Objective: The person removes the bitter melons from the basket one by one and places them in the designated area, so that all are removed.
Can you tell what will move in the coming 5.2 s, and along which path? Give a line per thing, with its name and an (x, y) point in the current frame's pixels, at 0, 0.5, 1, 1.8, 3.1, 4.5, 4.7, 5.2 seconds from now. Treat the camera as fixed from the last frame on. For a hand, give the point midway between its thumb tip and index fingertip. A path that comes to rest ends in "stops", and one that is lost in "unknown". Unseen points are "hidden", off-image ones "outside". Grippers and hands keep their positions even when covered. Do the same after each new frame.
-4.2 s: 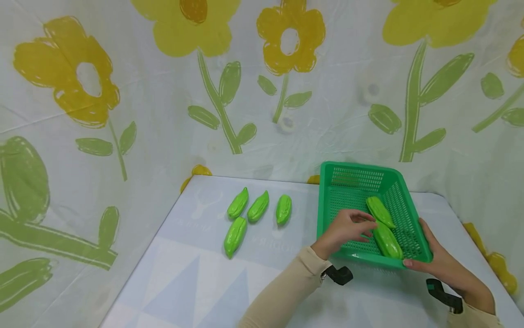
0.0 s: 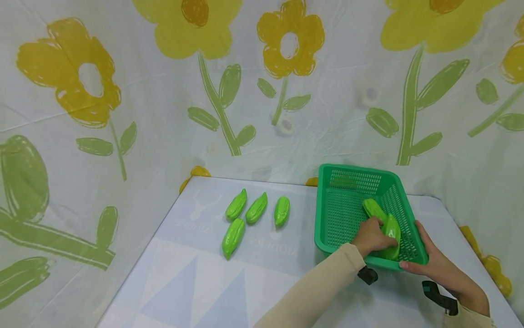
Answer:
green bitter melon: hidden hidden (386, 226) (379, 218) (348, 208) (301, 208) (295, 209) (281, 215)

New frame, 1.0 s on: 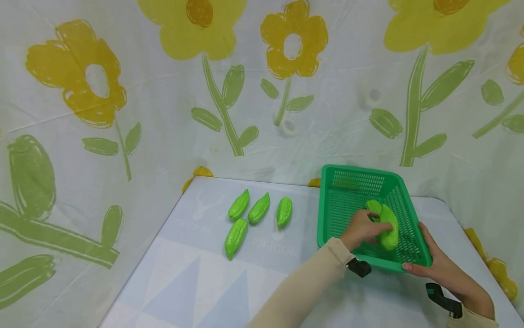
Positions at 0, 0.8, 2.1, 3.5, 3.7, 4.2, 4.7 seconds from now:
green bitter melon: (389, 228) (382, 219) (351, 209) (304, 209) (298, 210) (284, 215) (274, 222)
left hand: (387, 224) (379, 215) (346, 204) (298, 204) (292, 205) (278, 211) (269, 219)

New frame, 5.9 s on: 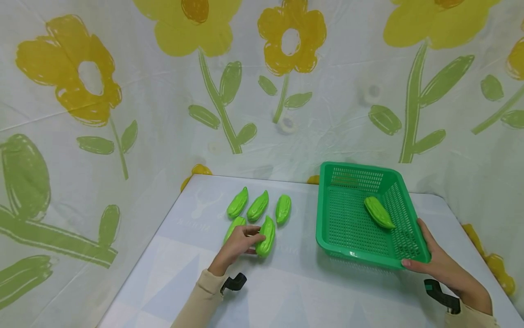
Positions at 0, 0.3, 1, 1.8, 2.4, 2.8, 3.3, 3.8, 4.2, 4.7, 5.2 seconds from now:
left hand: (263, 235) (263, 237) (263, 241) (259, 236) (260, 227) (270, 211) (293, 190) (319, 179) (339, 179) (358, 183) (365, 190)

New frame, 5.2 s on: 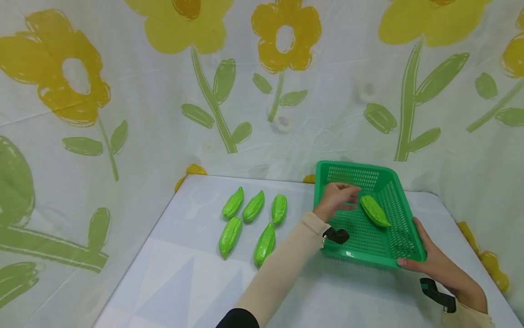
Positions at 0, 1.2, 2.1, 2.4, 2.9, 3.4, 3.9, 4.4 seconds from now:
left hand: (361, 190) (361, 204) (371, 209) (373, 211) (378, 214) stops

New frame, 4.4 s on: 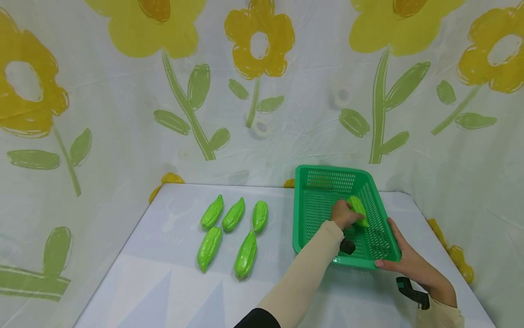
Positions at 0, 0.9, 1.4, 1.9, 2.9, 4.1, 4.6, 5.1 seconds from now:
green bitter melon: (359, 210) (359, 209) (358, 204) (357, 198) (338, 185) (295, 189) (281, 202) (276, 220)
left hand: (357, 213) (357, 207) (356, 202) (355, 196) (334, 182) (288, 188) (274, 202) (270, 220)

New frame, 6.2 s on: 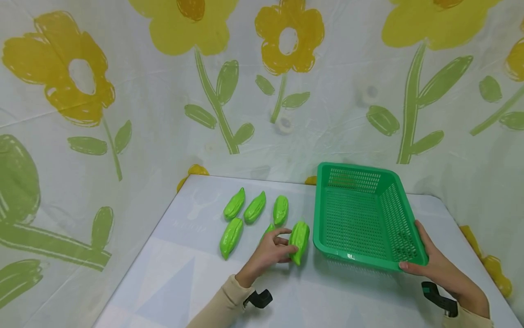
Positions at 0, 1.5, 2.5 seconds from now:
green bitter melon: (299, 242) (300, 252) (306, 255)

